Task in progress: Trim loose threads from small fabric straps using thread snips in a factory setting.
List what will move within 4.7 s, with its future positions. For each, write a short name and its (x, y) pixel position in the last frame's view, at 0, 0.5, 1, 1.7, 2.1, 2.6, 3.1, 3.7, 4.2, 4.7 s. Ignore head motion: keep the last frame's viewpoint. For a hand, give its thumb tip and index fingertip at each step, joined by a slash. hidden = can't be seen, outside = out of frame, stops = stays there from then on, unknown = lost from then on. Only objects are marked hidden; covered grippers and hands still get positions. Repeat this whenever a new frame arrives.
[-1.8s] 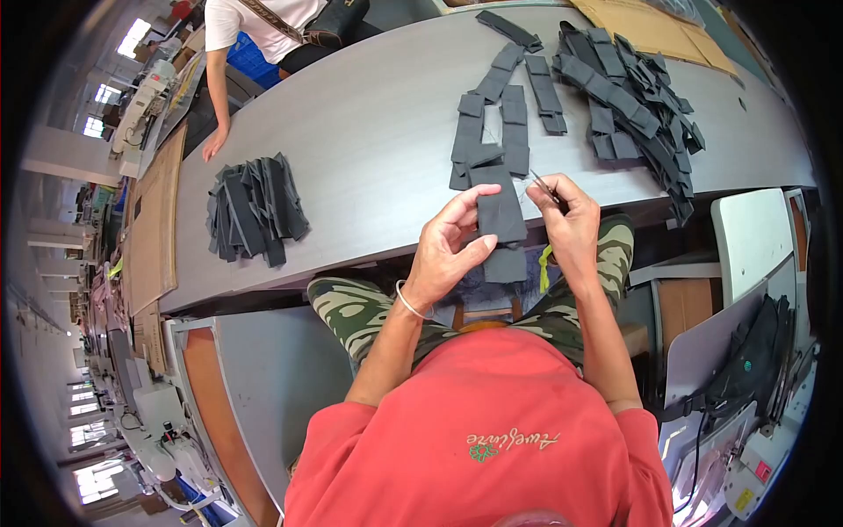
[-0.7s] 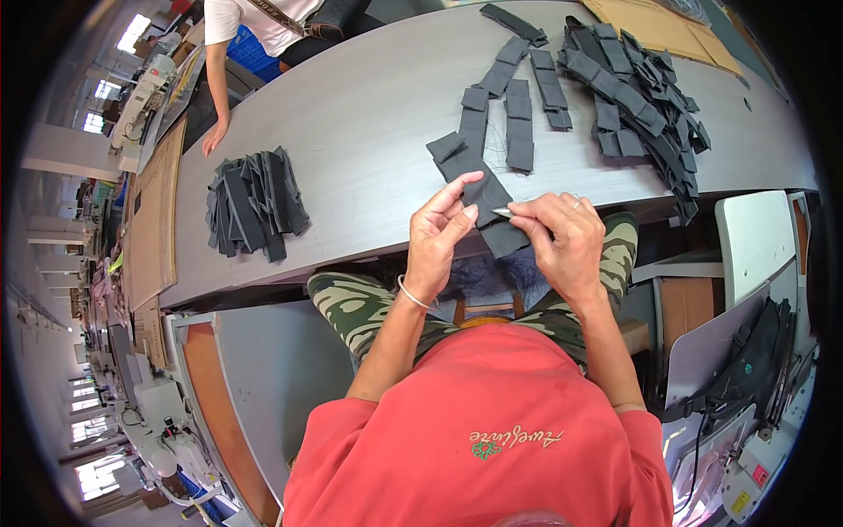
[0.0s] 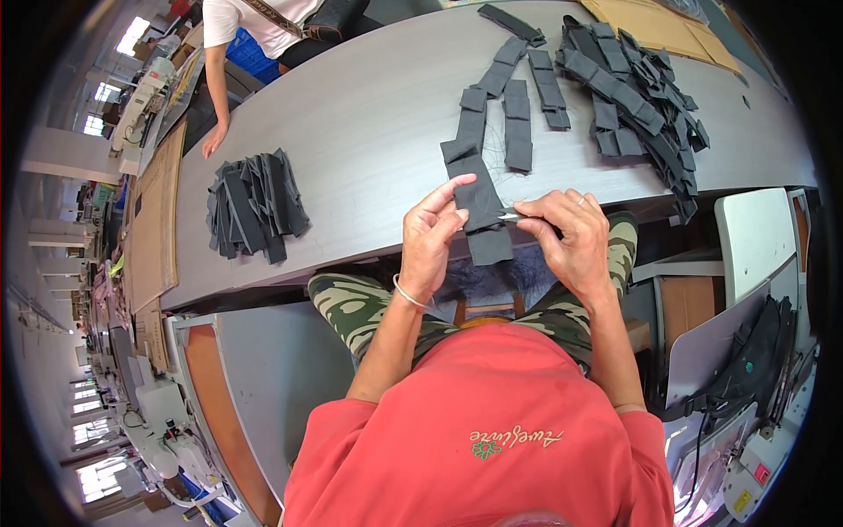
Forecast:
dark gray fabric strap: (479, 200) (482, 221) (482, 210) (476, 202) (475, 214) (468, 207) (477, 212) (489, 210) (489, 203) (485, 204)
thread snips with yellow cord: (527, 217) (517, 239) (525, 224) (545, 195) (516, 252) (521, 239) (507, 214) (500, 217) stops
left hand: (466, 212)/(469, 177) (464, 219)/(480, 193) (468, 215)/(474, 182) (485, 223)/(471, 179) (472, 221)/(465, 191) (471, 217)/(449, 169) (482, 225)/(445, 168) (490, 235)/(470, 179) (489, 233)/(468, 178) (482, 233)/(464, 179)
right hand: (527, 221)/(526, 208) (516, 242)/(515, 228) (515, 232)/(509, 206) (526, 197)/(530, 181) (506, 242)/(499, 233) (498, 250)/(496, 227) (507, 219)/(502, 205) (500, 222)/(498, 212) stops

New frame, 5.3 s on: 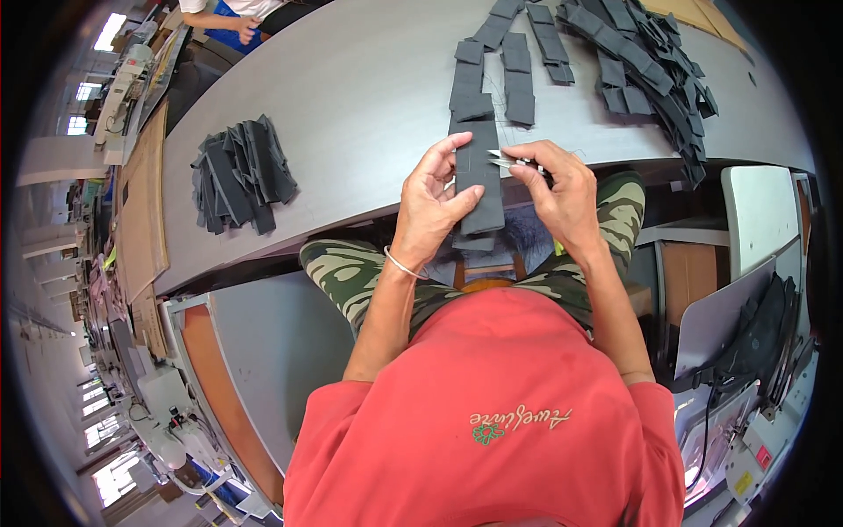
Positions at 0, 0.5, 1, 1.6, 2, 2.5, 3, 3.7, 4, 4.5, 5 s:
dark gray fabric strap: (477, 171) (481, 167) (475, 164) (488, 164) (502, 179) (492, 194) (481, 183) (475, 175) (474, 172) (486, 150) (461, 155)
thread snips with yellow cord: (516, 162) (514, 173) (536, 168) (572, 150) (529, 145) (521, 157) (504, 178) (494, 191) (491, 188) (511, 194) (517, 181)
left hand: (483, 192)/(467, 136) (487, 187)/(476, 137) (477, 182)/(461, 130) (484, 189)/(467, 138) (506, 204)/(492, 182) (475, 157)/(484, 162) (449, 146)/(459, 161) (446, 148)/(457, 167) (450, 150)/(461, 167) (435, 143)/(437, 137) (464, 145)/(452, 138)
right hand: (515, 169)/(511, 156) (518, 178)/(511, 164) (515, 174)/(515, 154) (550, 145)/(555, 147) (522, 154)/(513, 116) (499, 165)/(500, 148) (504, 187)/(501, 169) (495, 198)/(491, 180) (493, 195)/(488, 179) (499, 205)/(498, 159) (495, 181)/(494, 172)

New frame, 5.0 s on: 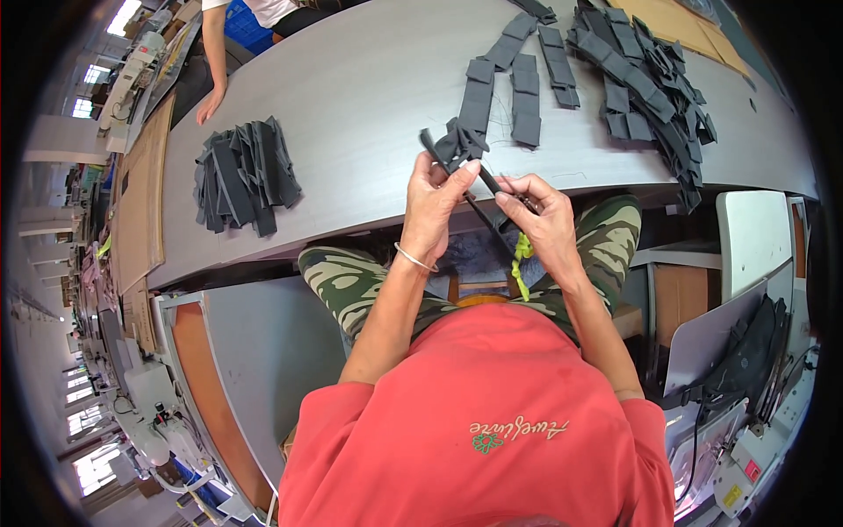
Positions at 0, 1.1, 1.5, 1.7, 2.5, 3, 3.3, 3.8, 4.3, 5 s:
dark gray fabric strap: (468, 171) (501, 172) stops
thread snips with yellow cord: (520, 200) (530, 180) (609, 176) (574, 184) (580, 179) (538, 185) (539, 185) (532, 183) (527, 187) (553, 183)
left hand: (472, 162)/(460, 155) (500, 160)/(480, 155) (503, 162)/(482, 157) (503, 162)/(479, 161) (504, 162)/(477, 159) (507, 159)/(481, 154) (505, 160)/(479, 155) (500, 162)/(486, 157) stops
right hand: (499, 199)/(499, 190) (521, 180)/(530, 177) (601, 174)/(605, 176) (561, 181)/(567, 170) (569, 183)/(579, 162) (538, 192)/(536, 176) (539, 191)/(538, 179) (538, 188)/(534, 177) (532, 190)/(525, 181) (537, 187)/(537, 175)

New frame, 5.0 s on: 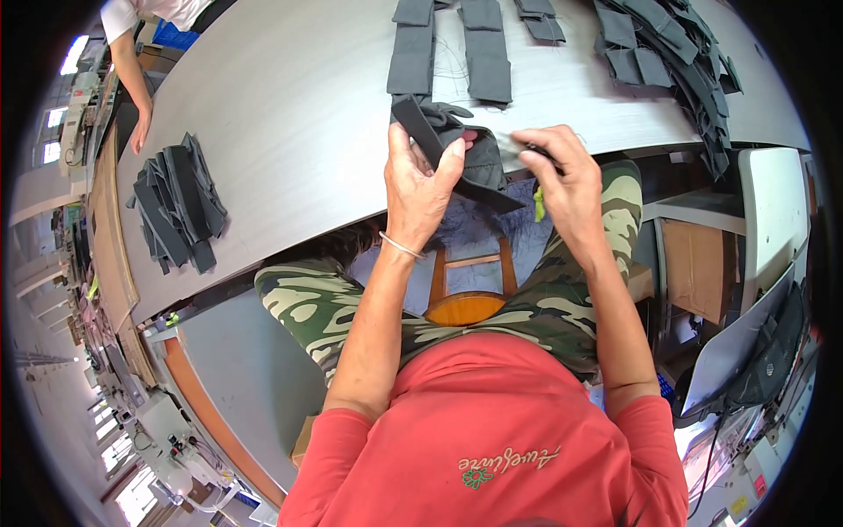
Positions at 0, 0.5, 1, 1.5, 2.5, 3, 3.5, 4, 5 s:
dark gray fabric strap: (464, 154) (450, 170) (398, 170) (407, 183) (358, 184) (313, 212) (373, 197) (374, 212) (389, 199)
thread snips with yellow cord: (540, 153) (523, 173) (621, 230) (494, 141) (463, 212) (334, 165) (409, 156) (423, 163) (400, 164)
left hand: (454, 138)/(436, 120) (438, 143)/(417, 131) (371, 148)/(362, 134) (353, 156)/(365, 151) (299, 174)/(309, 148) (297, 203)/(289, 173) (357, 196)/(360, 193) (356, 186)/(369, 182) (366, 187)/(374, 182)
right hand: (518, 160)/(516, 143) (510, 181)/(511, 180) (607, 250)/(600, 266) (463, 158)/(464, 157) (448, 216)/(424, 194) (316, 184)/(284, 145) (390, 164)/(368, 152) (385, 185)/(368, 159) (410, 172)/(390, 153)

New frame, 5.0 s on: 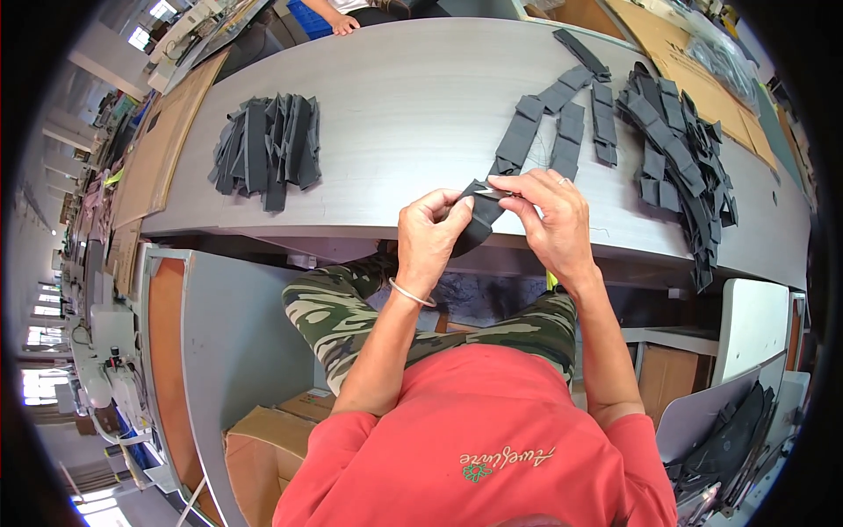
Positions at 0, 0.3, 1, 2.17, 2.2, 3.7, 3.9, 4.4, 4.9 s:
dark gray fabric strap: (477, 217) (479, 217) (487, 206) (501, 223) (503, 225) (479, 178) (472, 178) (489, 194) (489, 202)
thread snips with yellow cord: (502, 194) (502, 191) (539, 191) (665, 194) (668, 194) (527, 224) (527, 230) (503, 246) (505, 248)
left hand: (468, 201)/(470, 203) (473, 202)/(471, 204) (480, 202)/(475, 198) (502, 215)/(492, 217) (504, 215)/(495, 218) (474, 221)/(474, 202) (471, 222)/(461, 205) (481, 228)/(466, 219) (477, 235)/(468, 227)
right hand: (505, 202)/(499, 184) (503, 198)/(499, 181) (516, 196)/(519, 163) (659, 183)/(648, 186) (664, 187)/(653, 190) (513, 227)/(505, 209) (519, 231)/(511, 217) (509, 251)/(503, 240) (509, 251)/(506, 245)

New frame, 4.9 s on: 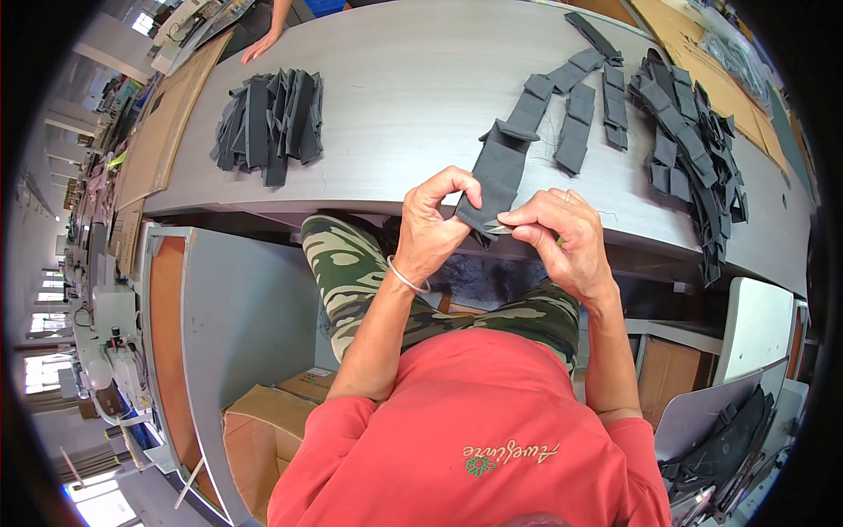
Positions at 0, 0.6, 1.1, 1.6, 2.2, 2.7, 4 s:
dark gray fabric strap: (494, 178) (485, 164) (473, 158) (461, 155) (466, 156) (472, 156) (474, 162)
thread snips with yellow cord: (510, 225) (528, 217) (513, 217) (535, 203) (517, 214) (498, 216) (497, 213)
left hand: (480, 212)/(472, 202) (477, 206)/(466, 199) (478, 202)/(469, 194) (466, 197)/(457, 192) (471, 198)/(457, 194) (473, 204)/(468, 196) (476, 206)/(473, 191)
right hand: (514, 229)/(510, 222) (520, 225)/(517, 211) (498, 221)/(502, 209) (523, 209)/(522, 193) (508, 220)/(508, 212) (495, 220)/(495, 210) (498, 219)/(499, 208)

